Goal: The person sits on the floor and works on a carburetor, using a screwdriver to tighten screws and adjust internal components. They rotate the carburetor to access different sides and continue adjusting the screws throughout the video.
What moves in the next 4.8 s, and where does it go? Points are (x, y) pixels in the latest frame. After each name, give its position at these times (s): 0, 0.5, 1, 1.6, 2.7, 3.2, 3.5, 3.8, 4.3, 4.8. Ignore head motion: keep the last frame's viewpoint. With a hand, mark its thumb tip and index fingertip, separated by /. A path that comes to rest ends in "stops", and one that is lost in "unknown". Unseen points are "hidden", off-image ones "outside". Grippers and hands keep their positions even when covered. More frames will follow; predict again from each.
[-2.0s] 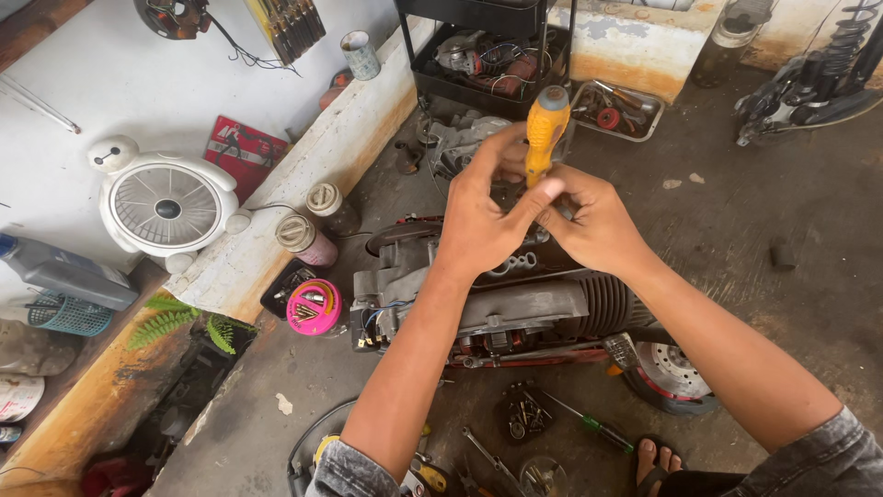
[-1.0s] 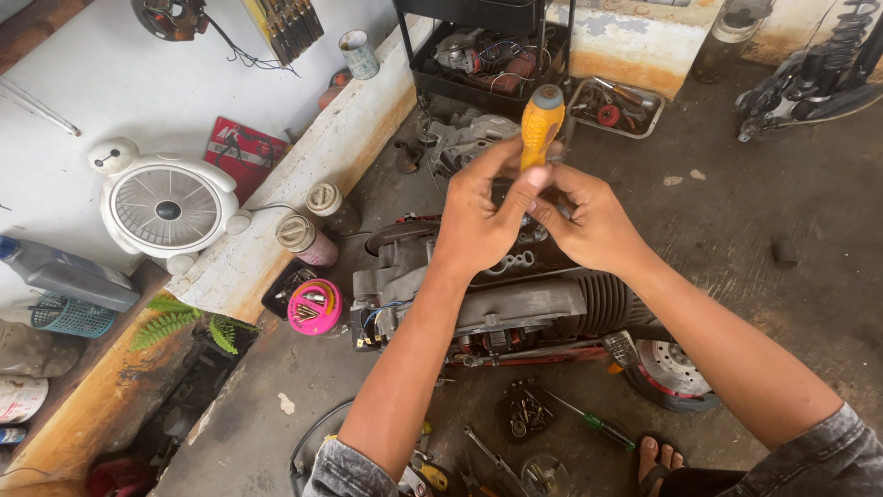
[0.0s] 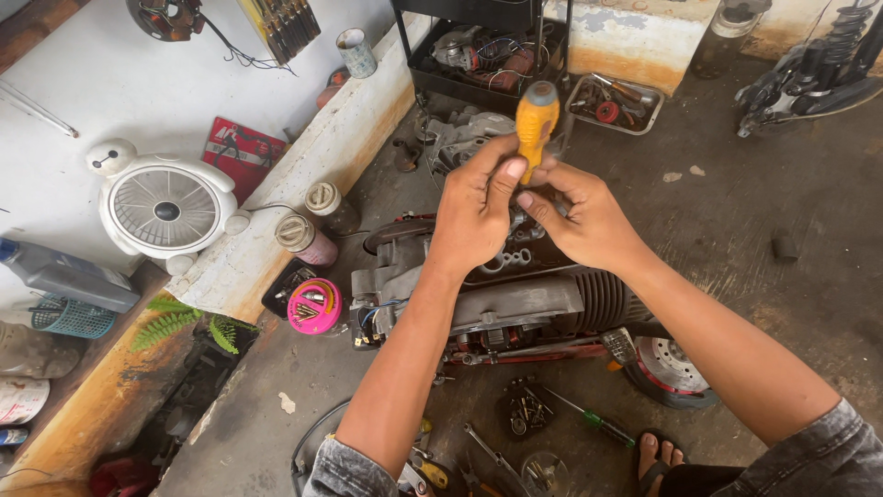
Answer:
yellow-handled screwdriver: (534, 128) (532, 128) (529, 127) (542, 136) (550, 134) (556, 120) (547, 123) (553, 130) (484, 383) (536, 447)
left hand: (521, 155)/(541, 139) (525, 159)/(542, 144) (527, 162)/(542, 147) (531, 165)/(549, 145) (580, 155)/(565, 81) (602, 96)/(567, 133) (588, 101)/(550, 140) (594, 118)/(568, 144) (502, 430)/(503, 362) (512, 457)/(489, 417)
right hand: (522, 192)/(511, 187) (519, 191)/(514, 192) (520, 191)/(509, 188) (530, 195)/(518, 190) (537, 195)/(536, 208) (548, 205)/(571, 218) (544, 204)/(559, 216) (538, 198)/(536, 211) (523, 418)/(501, 395) (555, 478)/(554, 455)

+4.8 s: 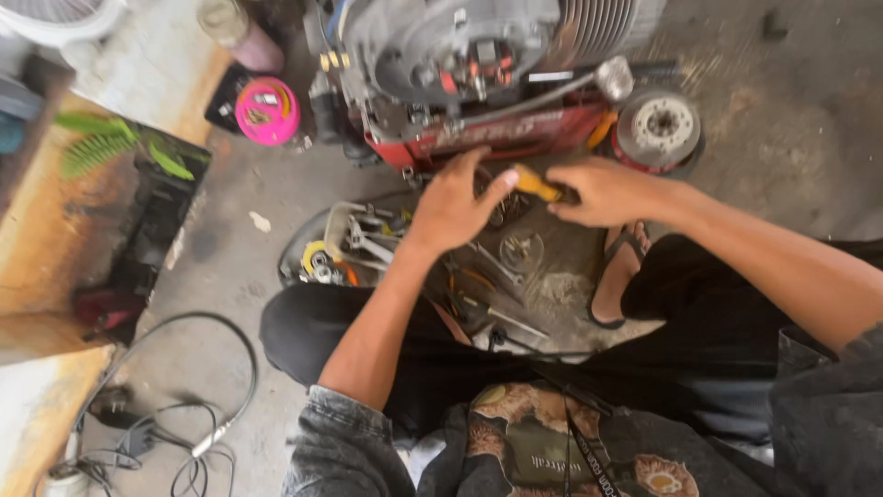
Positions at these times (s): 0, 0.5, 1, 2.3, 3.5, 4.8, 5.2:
yellow-handled screwdriver: (538, 186) (562, 217) (563, 228) (524, 248) stops
grey metal carburetor: hidden (325, 280) (325, 280) (325, 280) (325, 280) (324, 284) (333, 260)
left hand: (517, 176)/(488, 152) (493, 202)/(481, 179) (458, 222)/(450, 207) (61, 231)/(98, 254) (92, 268)/(161, 218) (67, 290)/(115, 261) (69, 304)/(129, 243)
right hand: (555, 216)/(555, 197) (580, 242)/(582, 221) (575, 252)/(581, 232) (416, 191)/(394, 202) (414, 197)/(407, 231) (324, 285)/(317, 260) (341, 262)/(338, 235)

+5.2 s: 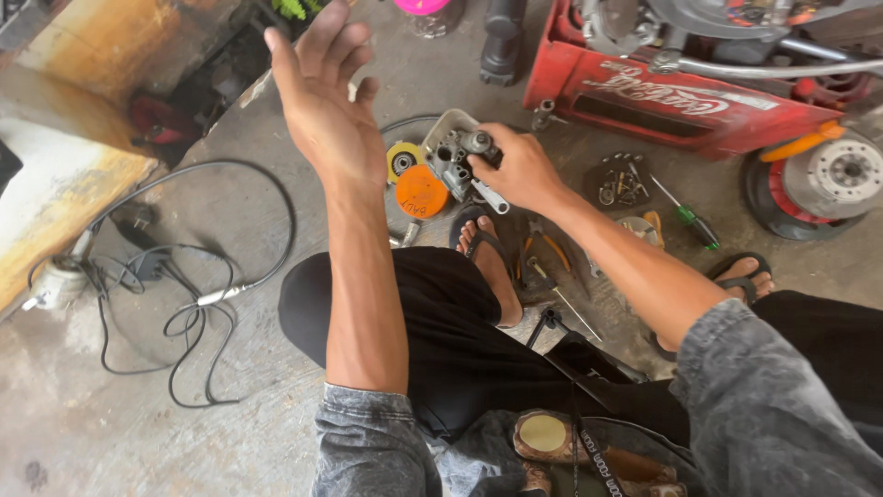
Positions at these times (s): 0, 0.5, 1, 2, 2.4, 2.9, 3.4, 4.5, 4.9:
grey metal carburetor: (461, 155) (697, 158) (815, 171) (657, 180) (637, 177) (630, 175) (638, 178) (706, 202) (708, 204)
small metal banjo fitting: hidden hidden hidden hidden hidden hidden (663, 236) (718, 218) (723, 215)
left hand: (272, 48)/(341, 12) (553, 102)/(574, 119) (626, 132)/(694, 130) (557, 163)/(604, 154) (544, 163)/(590, 156) (541, 161)/(583, 156) (547, 161)/(589, 159) (604, 181)/(665, 183) (603, 185)/(666, 183)
right hand: (473, 159)/(476, 130) (648, 162)/(646, 129) (717, 191)/(735, 139) (719, 205)/(715, 193) (643, 242)/(650, 230) (625, 245)/(636, 236) (645, 238)/(662, 224) (727, 228)/(728, 208) (725, 224)/(731, 213)

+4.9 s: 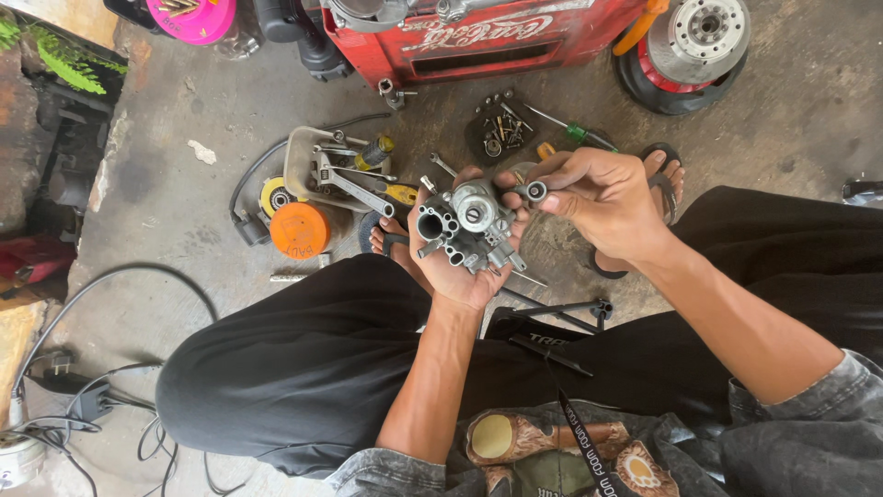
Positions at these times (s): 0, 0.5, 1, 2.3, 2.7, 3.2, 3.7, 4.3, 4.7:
grey metal carburetor: (466, 226) (461, 229) (433, 226) (458, 238) (461, 217) (468, 208) (482, 200) (538, 214) (547, 213)
small metal banjo fitting: (535, 191) (528, 186) (489, 178) (527, 203) (531, 191) (515, 198) (528, 183) (586, 185) (586, 178)
left hand: (421, 195)/(477, 171) (421, 200)/(470, 175) (389, 199)/(435, 173) (404, 209)/(461, 183) (400, 202)/(447, 172) (402, 197)/(446, 164) (428, 216)/(458, 172) (539, 272)/(521, 172) (546, 266)/(521, 174)
right hand: (540, 199)/(542, 186) (535, 195)/(539, 179) (553, 184)/(572, 160) (534, 215)/(523, 184) (536, 201)/(533, 168) (524, 208)/(523, 186) (539, 190)/(533, 172) (592, 197)/(588, 166) (594, 189)/(591, 164)

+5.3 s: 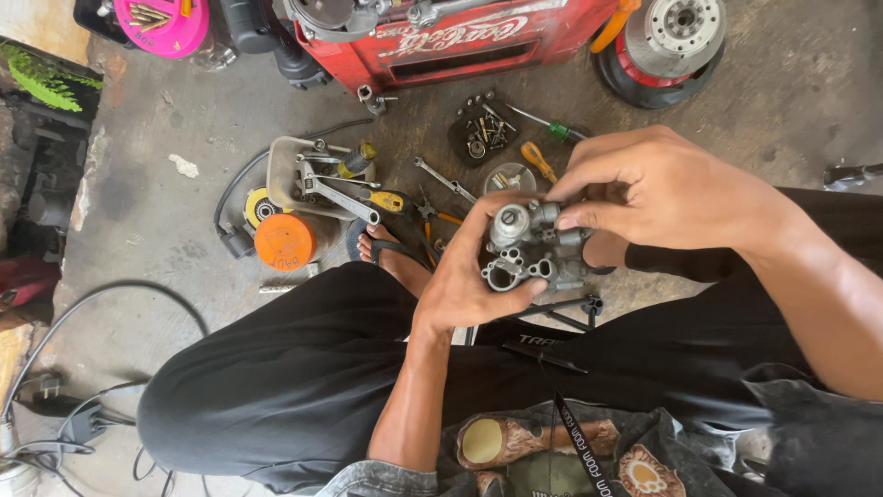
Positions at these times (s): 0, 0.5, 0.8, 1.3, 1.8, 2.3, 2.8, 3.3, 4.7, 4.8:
right hand: (562, 223)/(547, 203) (551, 226)/(544, 204) (553, 228)/(554, 204) (560, 221)/(546, 206) (577, 197)/(570, 186) (570, 211)/(567, 194) (568, 210)/(555, 194) (561, 204)/(552, 192) (566, 214)/(571, 205) (566, 208)/(569, 204)

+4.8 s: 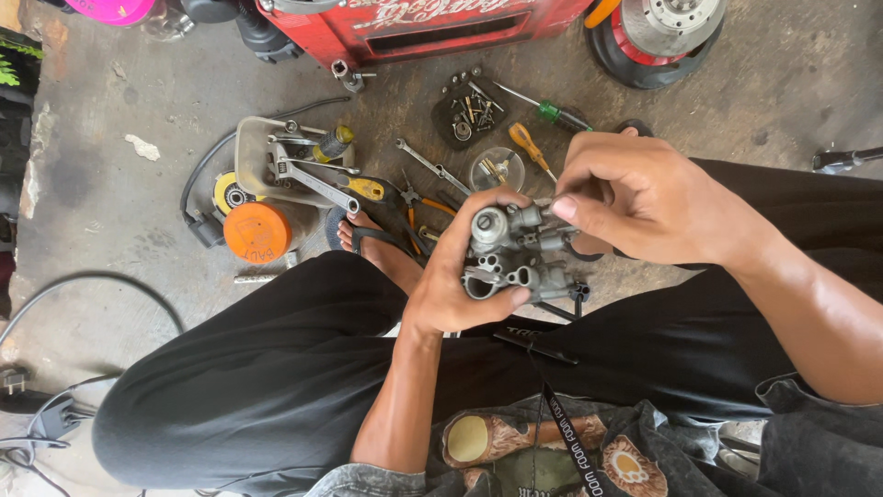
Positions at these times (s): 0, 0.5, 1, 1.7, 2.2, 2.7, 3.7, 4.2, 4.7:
grey metal carburetor: (513, 254) (509, 255) (509, 252) (513, 253) (515, 252) (517, 253) (514, 249) (419, 200) (412, 196)
small metal banjo fitting: (527, 217) (526, 219) (529, 215) (533, 215) (535, 215) (536, 215) (534, 211) (407, 159) (398, 157)
small metal bolt: (546, 211) (546, 217) (548, 209) (549, 208) (551, 210) (557, 209) (551, 206) (418, 145) (410, 143)
left hand: (527, 288)/(519, 202) (516, 296)/(523, 208) (528, 284)/(521, 201) (533, 284)/(524, 201) (532, 281)/(525, 202) (533, 282)/(526, 203) (535, 276)/(525, 200) (447, 222)/(395, 156) (447, 220)/(390, 150)
right hand: (562, 211)/(564, 207) (560, 225)/(558, 212) (556, 219)/(561, 207) (557, 212)/(565, 209) (554, 207)/(569, 213) (559, 220)/(568, 211) (557, 210)/(565, 207) (569, 121)/(563, 121) (537, 144)/(542, 134)

